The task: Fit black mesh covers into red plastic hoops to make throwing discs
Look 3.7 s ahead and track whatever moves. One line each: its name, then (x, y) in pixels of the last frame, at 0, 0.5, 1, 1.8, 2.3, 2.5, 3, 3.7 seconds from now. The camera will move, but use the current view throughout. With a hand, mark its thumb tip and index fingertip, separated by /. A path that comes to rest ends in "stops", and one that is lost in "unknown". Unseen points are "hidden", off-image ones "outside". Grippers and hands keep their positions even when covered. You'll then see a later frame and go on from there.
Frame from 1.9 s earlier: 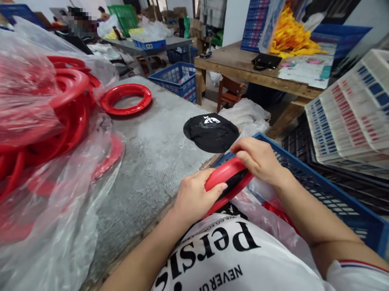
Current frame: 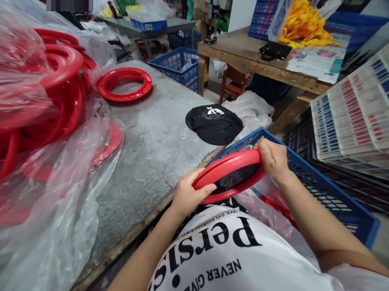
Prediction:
red disc with black mesh: (230, 176) (226, 180) (236, 169) (221, 185) (222, 163) (212, 162) (182, 142) (158, 145)
left hand: (213, 185)/(210, 174) (220, 188)/(216, 178) (217, 183)/(212, 170) (213, 195)/(210, 182) (203, 187)/(205, 175) (194, 179)/(195, 169) (175, 185)/(193, 168) (107, 193)/(118, 173)
right hand: (259, 144)/(256, 156) (233, 154)/(242, 159) (257, 128)/(260, 143) (240, 153)/(239, 160) unknown

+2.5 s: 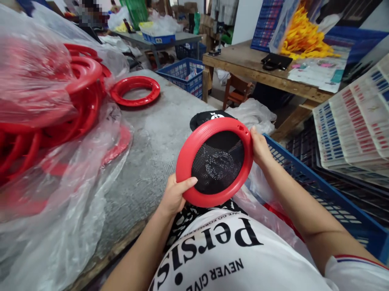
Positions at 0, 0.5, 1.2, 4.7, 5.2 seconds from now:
red disc with black mesh: (215, 162) (188, 141) (166, 144) hidden hidden
left hand: (198, 178)/(198, 168) (180, 182)/(197, 165) (121, 185)/(129, 168) unknown
right hand: (253, 126)/(246, 136) (247, 132)/(220, 128) (219, 133)/(208, 130) unknown

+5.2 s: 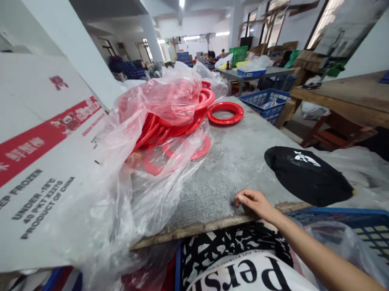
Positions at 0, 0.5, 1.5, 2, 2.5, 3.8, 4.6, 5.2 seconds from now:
red plastic hoop: (226, 112) (226, 112) (222, 113) (230, 116) (224, 178) stops
black mesh cover with logo: (308, 173) (308, 173) (308, 173) (308, 173) (308, 173) (316, 156) (260, 218) (240, 199)
right hand: (236, 196)/(236, 204) (239, 194)/(239, 205) (264, 194)/(256, 192) (262, 196)/(256, 193) (261, 197)/(257, 194) (341, 124)/(345, 125) (246, 192)/(251, 194) (231, 171)/(236, 173)

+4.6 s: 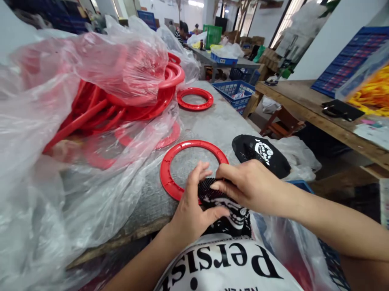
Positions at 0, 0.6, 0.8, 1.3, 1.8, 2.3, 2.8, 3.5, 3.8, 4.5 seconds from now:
red plastic hoop: (194, 170) (194, 170) (194, 170) (192, 166) (191, 159) stops
black mesh cover with logo: (226, 209) (208, 190) (195, 178) (194, 171) (193, 166) stops
left hand: (224, 205)/(202, 163) (190, 169)/(193, 170) (180, 155)/(181, 153) (185, 148)/(185, 148) (182, 145)/(183, 148) (182, 144)/(183, 148) (182, 145)/(183, 147) (180, 145)/(181, 147) (180, 145)/(181, 147) (181, 146)/(183, 144)
right hand: (214, 184)/(219, 184) (200, 161)/(205, 163) (192, 153)/(193, 153) (188, 146)/(188, 147) (187, 144)/(189, 146) stops

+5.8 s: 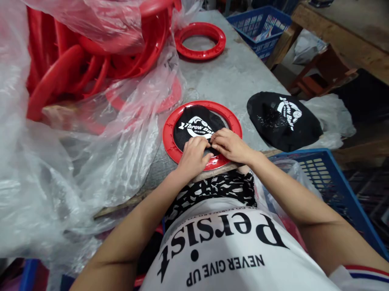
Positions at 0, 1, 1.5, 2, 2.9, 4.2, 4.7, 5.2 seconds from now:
red plastic hoop: (202, 136) (202, 139) (203, 137) (201, 136) (200, 136) (203, 141) (202, 161) (202, 167)
black mesh cover with logo: (199, 131) (200, 134) (201, 135) (200, 134) (199, 134) (202, 138) (203, 157) (200, 158)
left hand: (210, 153)/(210, 148) (206, 158)/(209, 160) (209, 167)/(211, 170) (208, 168)/(210, 171) (208, 168)/(211, 170) (190, 150)/(190, 144) (204, 204)/(209, 190) (192, 142)/(189, 136)
right hand: (211, 146)/(211, 149) (214, 155)/(214, 159) (217, 162)/(220, 166) (218, 163)/(221, 167) (218, 163)/(218, 166) (235, 154)/(236, 154) (228, 130)/(221, 131) (202, 139)/(202, 135)

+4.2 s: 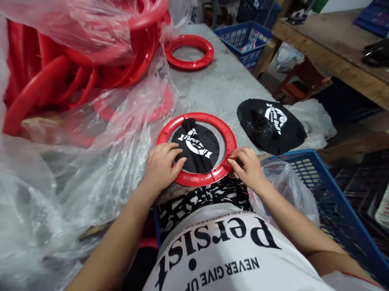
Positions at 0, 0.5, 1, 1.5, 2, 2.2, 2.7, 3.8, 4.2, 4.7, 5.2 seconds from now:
red plastic hoop: (196, 150) (196, 169) (197, 175) (196, 175) (197, 175) (197, 176) (196, 176) (190, 154) stops
black mesh cover with logo: (195, 146) (197, 165) (194, 166) (194, 166) (195, 164) (195, 164) (195, 164) (187, 149) stops
left hand: (184, 159)/(183, 153) (199, 215)/(204, 199) (186, 150)/(182, 144) (187, 145)/(184, 144) (185, 140)/(184, 140) (185, 138)/(184, 139) (182, 136)/(184, 138) (170, 117)/(176, 116) (192, 161)/(197, 160) (197, 167)/(199, 169) (198, 166)/(200, 164)
right hand: (228, 161)/(229, 160) (221, 137)/(214, 138) (195, 147)/(195, 143) (196, 141)/(197, 142) (190, 138)/(191, 139) (189, 135)/(191, 137) (189, 133)/(190, 136) (198, 144)/(198, 146) (204, 167)/(202, 167) (202, 161)/(204, 165) (203, 165)/(206, 167)

